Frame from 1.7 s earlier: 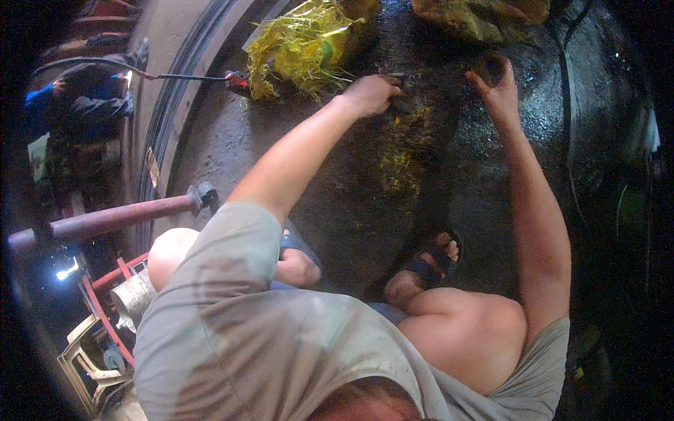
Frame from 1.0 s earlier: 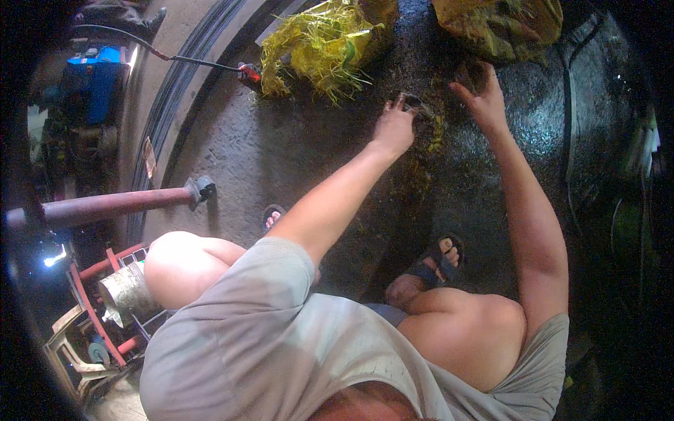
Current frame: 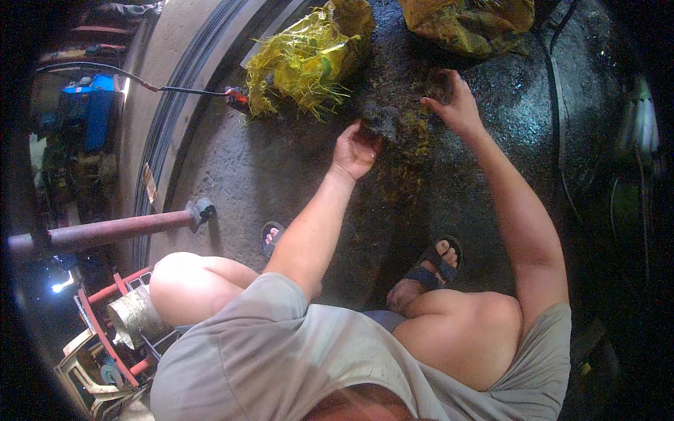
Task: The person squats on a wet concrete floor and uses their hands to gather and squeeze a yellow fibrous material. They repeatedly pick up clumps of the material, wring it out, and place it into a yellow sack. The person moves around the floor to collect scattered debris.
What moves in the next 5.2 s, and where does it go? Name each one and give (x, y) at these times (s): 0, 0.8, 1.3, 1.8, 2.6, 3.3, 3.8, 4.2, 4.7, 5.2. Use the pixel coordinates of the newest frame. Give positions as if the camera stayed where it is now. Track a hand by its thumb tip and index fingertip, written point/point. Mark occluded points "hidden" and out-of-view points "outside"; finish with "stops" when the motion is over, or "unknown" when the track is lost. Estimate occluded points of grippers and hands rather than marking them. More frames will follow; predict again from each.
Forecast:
small round cup: (438, 86) (420, 111) (407, 120) (405, 118) (402, 112) (402, 112) (402, 113) (401, 113) (402, 113) (397, 111)
dark soaked rag: (377, 125) (382, 113) (380, 94) (395, 91) (393, 88) (392, 89) (392, 84) (391, 81) (393, 88) (408, 67)
left hand: (355, 121)/(366, 117) (377, 92)/(375, 93) (391, 87)/(380, 75) (399, 71)/(394, 69) (392, 58)/(394, 70) (393, 62)/(397, 67) (409, 78)/(396, 70) (409, 81)/(398, 71) (402, 67)/(397, 72) (409, 74)/(417, 72)
right hand: (425, 98)/(444, 72) (413, 131)/(428, 93) (404, 140)/(415, 99) (397, 137)/(408, 94) (391, 134)/(403, 100) (390, 135)/(406, 96) (393, 134)/(408, 96) (392, 132)/(405, 97) (391, 133)/(409, 95) (403, 134)/(413, 120)

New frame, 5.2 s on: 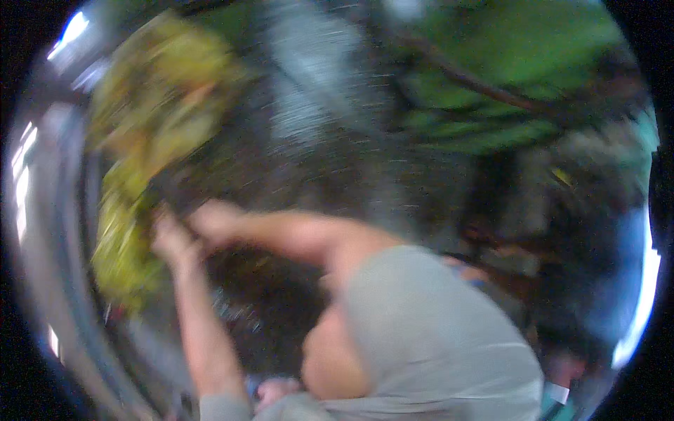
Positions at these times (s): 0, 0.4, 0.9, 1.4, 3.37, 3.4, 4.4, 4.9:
small round cup: (189, 240) (184, 245) (435, 148) (622, 181) hidden hidden hidden hidden
dark soaked rag: (166, 202) (137, 230) (186, 205) (171, 226) (221, 236) (213, 241) (211, 234) (207, 186)
frayed bright yellow sack: (124, 237) (124, 237) (124, 237) (124, 237) (124, 237) (124, 237) (124, 237) (103, 232)
left hand: (171, 207)/(175, 198) (141, 224)/(145, 218) (191, 216)/(183, 211) (175, 238)/(170, 229) (230, 244)/(223, 237) (228, 247)/(220, 239) (155, 234)/(159, 237) (116, 232)/(107, 245)
right hand: (211, 248)/(208, 230) (195, 272)/(182, 236) (407, 180)/(435, 121) (624, 170)/(629, 160) (237, 248)/(207, 235) (230, 257)/(198, 245) (216, 237)/(210, 218) (210, 197)/(201, 175)

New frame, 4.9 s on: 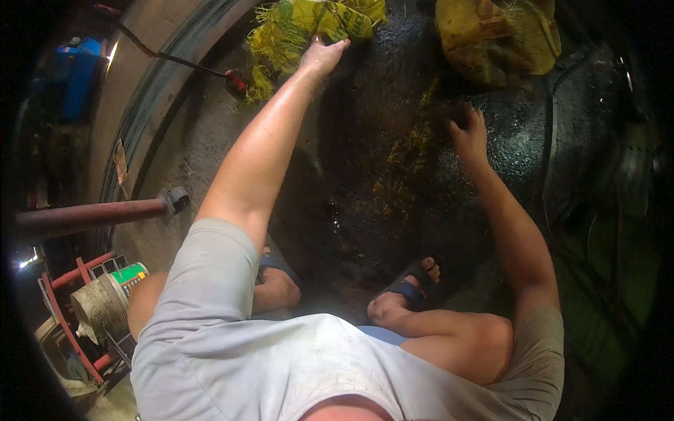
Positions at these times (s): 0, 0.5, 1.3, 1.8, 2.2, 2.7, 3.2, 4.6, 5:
dark soaked rag: (457, 116) (419, 99) (412, 126) (411, 98) (401, 124) (406, 125) (445, 130) (386, 128) (392, 142)
frayed bright yellow sack: (313, 28) (311, 33) (314, 32) (314, 43) stops
left hand: (348, 42)/(315, 39) (343, 51)/(311, 42) (342, 60)/(308, 44) (348, 150)/(348, 121) (333, 182)/(340, 153) (352, 176)/(358, 154) (299, 175)/(306, 152) (341, 165)/(343, 154) (355, 165)/(363, 149)
right hand: (451, 123)/(462, 104) (420, 106)/(423, 92) (419, 137)/(418, 128) (412, 107)/(415, 103) (408, 144)/(405, 136) (410, 142)/(412, 130) (450, 124)/(449, 111) (403, 148)/(378, 111) (425, 158)/(415, 134)

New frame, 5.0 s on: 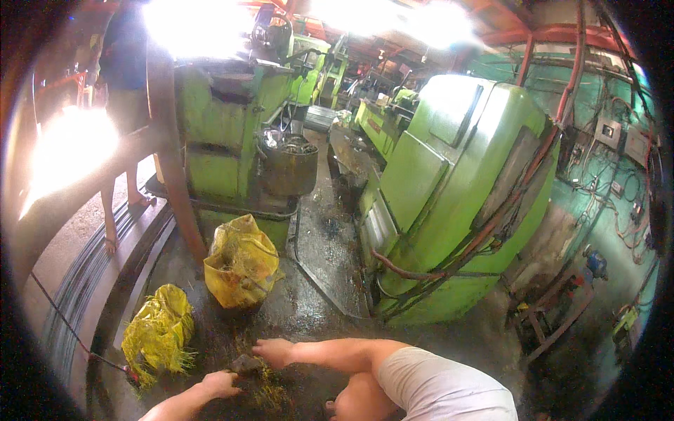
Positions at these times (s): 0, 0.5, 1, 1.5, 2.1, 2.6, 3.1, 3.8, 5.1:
left hand: (242, 390)/(238, 380) (238, 359)/(232, 347) (173, 312)/(187, 321) (155, 242)/(161, 267) (99, 237)/(125, 263) (70, 240)/(99, 268) (91, 215)/(117, 240) (115, 236)/(137, 254) (211, 359)/(194, 355)
right hand: (269, 359)/(254, 352) (249, 311)/(245, 298) (425, 304)/(423, 308) (537, 366)/(538, 370) (538, 324)/(530, 333) (541, 343)/(538, 352) (568, 338)/(564, 349) (574, 256)/(571, 268) (535, 184)/(534, 189)

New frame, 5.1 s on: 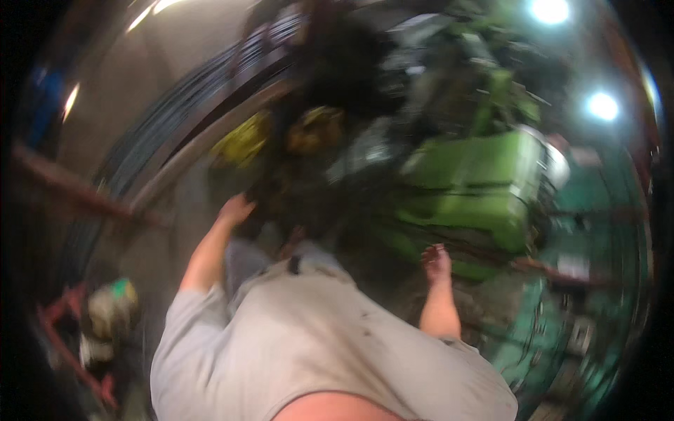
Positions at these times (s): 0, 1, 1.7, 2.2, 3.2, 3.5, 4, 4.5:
left hand: (254, 205)/(246, 198) (268, 204)/(258, 191) (251, 210)/(243, 201) (291, 186)/(284, 182) (332, 183)/(340, 148) (397, 196)/(416, 150) (272, 169)/(269, 152) (263, 167)/(268, 148)
right hand: (438, 245)/(434, 245) (420, 272)/(429, 261) (389, 278)/(389, 285) (399, 286)/(398, 286) (417, 269)/(402, 254) (431, 228)/(408, 201) (401, 284)/(388, 270) (349, 367)/(343, 357)

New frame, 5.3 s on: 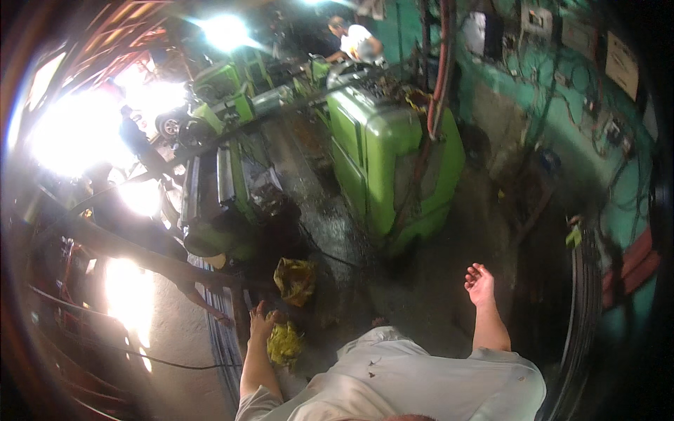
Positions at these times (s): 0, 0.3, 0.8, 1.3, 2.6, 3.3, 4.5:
dark soaked rag: hidden hidden hidden hidden (319, 319) (337, 354) (329, 323)
left hand: (276, 315)/(260, 300) (274, 300)/(254, 294) (311, 327)/(296, 323) (327, 343)/(319, 340) (319, 342)/(313, 337) (315, 349)/(312, 348) (322, 351)/(316, 345)
right hand: (482, 265)/(476, 266) (458, 195)/(452, 197) (398, 190)/(392, 195) (330, 258)/(325, 263) (325, 315)/(317, 316) (341, 350)/(339, 354) (332, 320)/(327, 319)

